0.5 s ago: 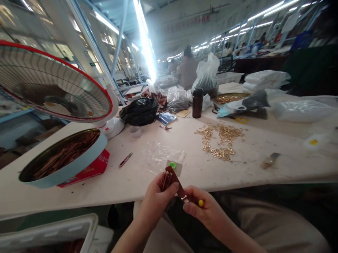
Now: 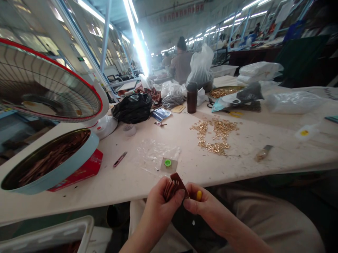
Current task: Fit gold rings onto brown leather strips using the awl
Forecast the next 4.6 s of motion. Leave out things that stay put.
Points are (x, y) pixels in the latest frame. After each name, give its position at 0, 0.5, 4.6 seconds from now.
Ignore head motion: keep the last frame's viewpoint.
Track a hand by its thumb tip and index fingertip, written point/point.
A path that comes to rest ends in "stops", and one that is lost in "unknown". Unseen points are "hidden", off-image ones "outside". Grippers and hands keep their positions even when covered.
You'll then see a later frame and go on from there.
yellow-handled awl: (199, 196) (199, 196) (216, 205)
bundle of brown leather strips: (170, 190) (170, 189) (179, 195)
left hand: (185, 191)/(176, 195) (183, 188)/(179, 192) (190, 183)/(188, 191)
right hand: (185, 201)/(187, 202) (184, 197)/(187, 202) (197, 198)/(195, 204)

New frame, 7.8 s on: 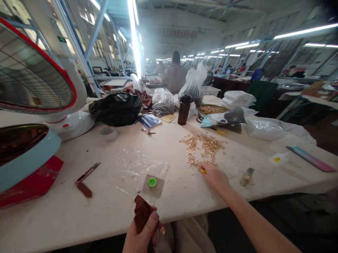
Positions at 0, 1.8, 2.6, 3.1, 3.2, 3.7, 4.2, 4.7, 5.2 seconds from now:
yellow-handled awl: (203, 171) (202, 176) outside outside outside outside outside (186, 232) (191, 251)
bundle of brown leather strips: (144, 216) hidden (161, 237) outside outside outside (140, 248) (159, 238) outside
brown leather strip: hidden hidden hidden hidden hidden outside (142, 228) (159, 213) (167, 217)
right hand: (203, 170)/(202, 170) (201, 175)/(202, 176) outside outside outside outside outside (170, 233)/(177, 240) outside/(176, 249)

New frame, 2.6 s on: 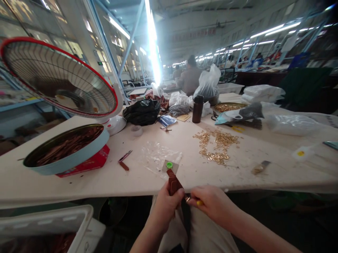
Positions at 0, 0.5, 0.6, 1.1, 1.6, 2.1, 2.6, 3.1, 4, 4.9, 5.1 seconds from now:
yellow-handled awl: (199, 203) (198, 217) (197, 222) (184, 220) (191, 201) (191, 187) (191, 190) (195, 191) (226, 172) (184, 157) (177, 155)
bundle of brown leather strips: (174, 185) (168, 200) (166, 204) (153, 208) (161, 187) (173, 188) (176, 196) (177, 193) (203, 170) (152, 175) (150, 173)
brown leather strip: hidden hidden hidden (149, 196) (162, 178) (173, 176) (178, 175) (187, 177) (216, 165) (162, 166) (159, 165)
small gold ring: (187, 199) (183, 205) (182, 204) (179, 199) (176, 194) hidden hidden hidden hidden hidden hidden
right hand: (190, 200)/(194, 206) (184, 210)/(185, 219) (183, 213)/(183, 222) (165, 215)/(172, 226) (177, 196)/(175, 198) (180, 186)/(185, 191) (179, 187)/(183, 192) (182, 185)/(183, 191) (213, 169)/(211, 171) (184, 148)/(181, 157) (175, 149)/(174, 157)

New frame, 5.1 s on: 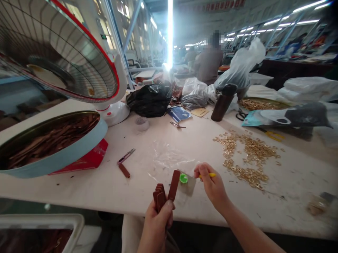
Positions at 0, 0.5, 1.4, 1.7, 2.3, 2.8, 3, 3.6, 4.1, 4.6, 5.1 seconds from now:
yellow-handled awl: (202, 176) (199, 176) (231, 184) (237, 197) (293, 225) (260, 247) outside (244, 247) (220, 229) (204, 208) (196, 251)
bundle of brown leather strips: (160, 197) (158, 198) (166, 204) (174, 202) (180, 213) (198, 232) (202, 235) (197, 232) (182, 217) (126, 186) (155, 212)
brown leather strip: (174, 186) (172, 185) (178, 187) (187, 186) (196, 192) (220, 212) (224, 217) (219, 211) (198, 200) (138, 177) (134, 178)
left hand: (172, 199)/(170, 202) (170, 197)/(169, 201) (180, 204)/(178, 212) (189, 203)/(186, 208) (200, 217)/(194, 217) (224, 243)/(211, 235) (226, 245)/(215, 240) (212, 238)/(211, 235) (194, 221)/(193, 220) (136, 187)/(133, 190) (158, 203)/(160, 197)
right hand: (201, 166)/(197, 176) (198, 167)/(195, 176) (243, 166)/(228, 176) (251, 175)/(234, 190) (313, 202)/(281, 212) (233, 233)/(224, 242) (236, 243)/(224, 246) (216, 245)/(209, 242) (194, 226)/(194, 225) (186, 203)/(183, 203) (178, 245)/(180, 249)

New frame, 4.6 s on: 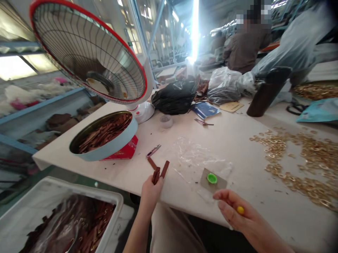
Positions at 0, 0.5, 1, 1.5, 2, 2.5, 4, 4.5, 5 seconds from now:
yellow-handled awl: (240, 210) (231, 251) outside (307, 197) (300, 193) outside outside outside outside
bundle of brown leather strips: (156, 176) (185, 203) (226, 232) (222, 217) (224, 213) (236, 235) (236, 232) (228, 226) (226, 223)
brown leather strip: hidden hidden hidden hidden hidden (239, 248) (234, 244) (235, 232) (231, 222)
small gold ring: hidden hidden hidden hidden hidden (267, 225) (264, 240) (259, 247) outside
left hand: (164, 178)/(162, 180) (188, 195)/(190, 191) (256, 245)/(242, 232) (254, 229)/(239, 228) (254, 226)/(246, 228) (263, 236)/(260, 231) (261, 240)/(252, 236) (250, 236)/(248, 239) (251, 240)/(243, 243)
right hand: (218, 200)/(213, 200) (210, 239)/(212, 243) outside (311, 197)/(298, 191) (302, 194)/(302, 196) (273, 233)/(270, 235) (265, 246)/(265, 252) (264, 249)/outside outside

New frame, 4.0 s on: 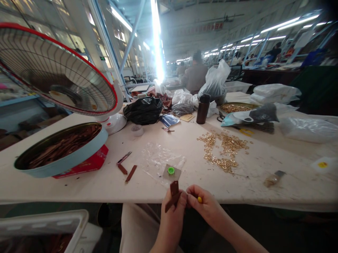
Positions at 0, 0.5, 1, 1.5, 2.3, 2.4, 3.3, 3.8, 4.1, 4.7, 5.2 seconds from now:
yellow-handled awl: (200, 200) (197, 201) (202, 207) (206, 215) (206, 200) (209, 199) (201, 202) (195, 199) (201, 183) (182, 161) (191, 159)
bundle of brown leather strips: (174, 195) (171, 193) (168, 190) (174, 194) (176, 192) (171, 192) (175, 202) (174, 199) (167, 192) (150, 181) (154, 181)
brown leather strip: (172, 202) (174, 195) (170, 188) (177, 191) (196, 187) (199, 187) (196, 190) (191, 187) (183, 182) (161, 172) (164, 171)
small gold ring: (187, 193) (184, 198) (183, 200) (187, 208) (190, 201) (192, 203) hidden hidden hidden hidden hidden
left hand: (185, 193)/(183, 195) (181, 194)/(181, 198) (180, 195)/(177, 200) (187, 200)/(182, 207) (183, 197)/(188, 198) (179, 194)/(184, 195) (184, 203)/(183, 203) (183, 199)/(181, 202) (178, 193)/(175, 195) (158, 180)/(157, 183) (164, 179)/(163, 185)
right hand: (186, 194)/(189, 201) (184, 196)/(187, 206) (185, 202)/(187, 207) (189, 207)/(185, 212) (191, 197)/(190, 198) (194, 194)/(190, 194) (185, 198)/(184, 199) (181, 193)/(178, 196) (191, 176)/(189, 185) (180, 153)/(177, 161) (197, 149)/(191, 157)

